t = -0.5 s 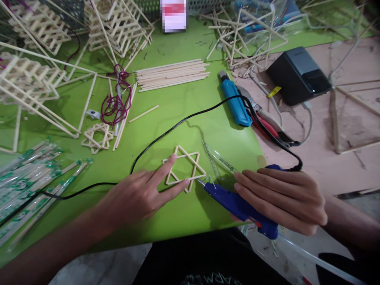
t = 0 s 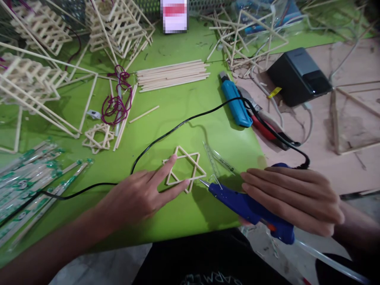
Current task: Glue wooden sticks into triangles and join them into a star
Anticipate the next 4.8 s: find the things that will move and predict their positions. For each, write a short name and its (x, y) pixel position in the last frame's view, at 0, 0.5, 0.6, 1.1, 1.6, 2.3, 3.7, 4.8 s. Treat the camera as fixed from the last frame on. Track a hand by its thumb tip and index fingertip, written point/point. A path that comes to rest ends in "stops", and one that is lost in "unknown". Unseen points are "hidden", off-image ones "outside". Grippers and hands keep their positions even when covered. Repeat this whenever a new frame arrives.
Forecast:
blue hot glue gun: (255, 211) (245, 204) (243, 203) (235, 208) (232, 209) (231, 207) (240, 209) (232, 143)
right hand: (258, 211)/(244, 189) (245, 194)/(239, 189) (242, 195)/(237, 188) (237, 196)/(236, 193) (241, 202)/(234, 195) (241, 204)/(234, 193) (242, 207)/(242, 196) (218, 152)/(238, 148)

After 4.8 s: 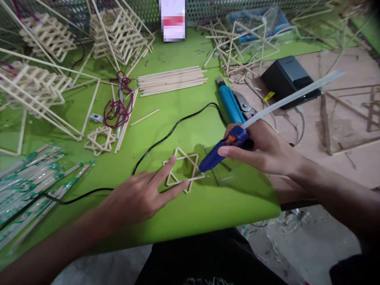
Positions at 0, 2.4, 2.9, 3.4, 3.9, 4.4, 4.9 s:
blue hot glue gun: (229, 144) (238, 184) (245, 175) (253, 165) (244, 143) (242, 140) (230, 181)
right hand: (215, 153)/(234, 149) (222, 199)/(233, 175) unknown

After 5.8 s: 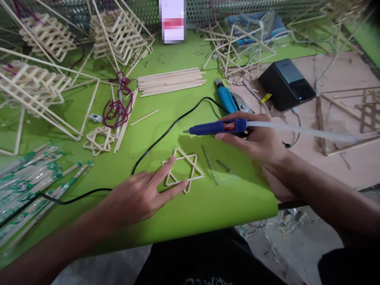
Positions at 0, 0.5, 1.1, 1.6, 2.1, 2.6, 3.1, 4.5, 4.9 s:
six-pointed wooden stick star: (182, 170) (182, 170) (183, 170) (183, 170) (182, 170) (182, 171) (183, 170) (184, 171) (185, 182)
left hand: (156, 186)/(188, 182) (158, 186)/(189, 181) (157, 186)/(188, 182) (160, 187)/(188, 181) (156, 187)/(186, 181) (156, 187)/(188, 181) (157, 187)/(187, 183) (170, 196)/(167, 167) (168, 200)/(168, 184)
right hand: (216, 137)/(220, 126) (216, 139)/(218, 125) (252, 151)/(262, 137) (209, 185)/(200, 183) (208, 185)/(195, 181) (207, 185)/(199, 180) (207, 184)/(199, 180) (201, 186)/(202, 168) (200, 198)/(198, 166)

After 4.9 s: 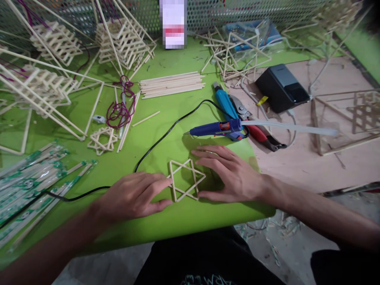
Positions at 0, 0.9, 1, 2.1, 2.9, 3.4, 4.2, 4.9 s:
blue hot glue gun: (223, 127) (223, 127) (223, 127) (223, 127) (223, 127) (223, 127) (223, 128) (239, 159)
six-pointed wooden stick star: (186, 180) (178, 172) stops
left hand: (169, 198)/(169, 182) (165, 197)/(177, 191) (172, 198)/(181, 191) (162, 174)/(165, 172) (165, 189)/(167, 188) (174, 202)/(189, 182) stops
right hand: (200, 196)/(198, 164) (202, 169)/(203, 157) (202, 167)/(203, 158) (207, 167)/(205, 165) (209, 166)/(206, 165) (209, 167)/(207, 165) (218, 143)/(225, 121) (231, 167)/(228, 151)

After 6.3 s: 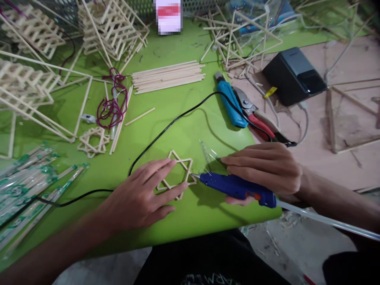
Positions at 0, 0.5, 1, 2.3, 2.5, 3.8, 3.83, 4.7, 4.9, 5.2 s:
blue hot glue gun: (242, 187) (241, 188) (239, 189) (239, 187) (240, 185) (197, 117) (197, 117) (196, 120) (196, 121) (196, 123)
right hand: (227, 197)/(230, 177) (226, 196)/(229, 178) (224, 192)/(228, 176) (225, 191)/(230, 174) (226, 189)/(230, 173) (183, 118)/(207, 119) (184, 119)/(207, 119) (182, 124)/(204, 128) (182, 125)/(204, 129) (182, 130)/(204, 129)

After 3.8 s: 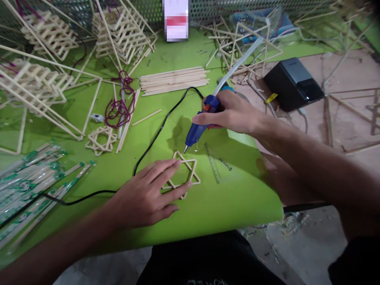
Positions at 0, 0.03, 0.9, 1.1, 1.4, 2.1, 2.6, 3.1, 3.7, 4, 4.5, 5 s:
blue hot glue gun: (203, 119) (203, 119) (202, 122) (203, 123) (202, 125) (206, 125) (217, 135) (220, 139) (222, 142) (221, 146) (224, 149) (238, 186)
right hand: (190, 120)/(212, 121) (191, 120)/(212, 121) (189, 125)/(210, 130) (189, 126)/(210, 131) (189, 131)/(210, 130) (192, 134)/(211, 127) (202, 148)/(214, 136) (206, 152)/(217, 140) (207, 160)/(215, 143) (207, 163)/(215, 146) (211, 167)/(217, 148) (226, 192)/(228, 179)

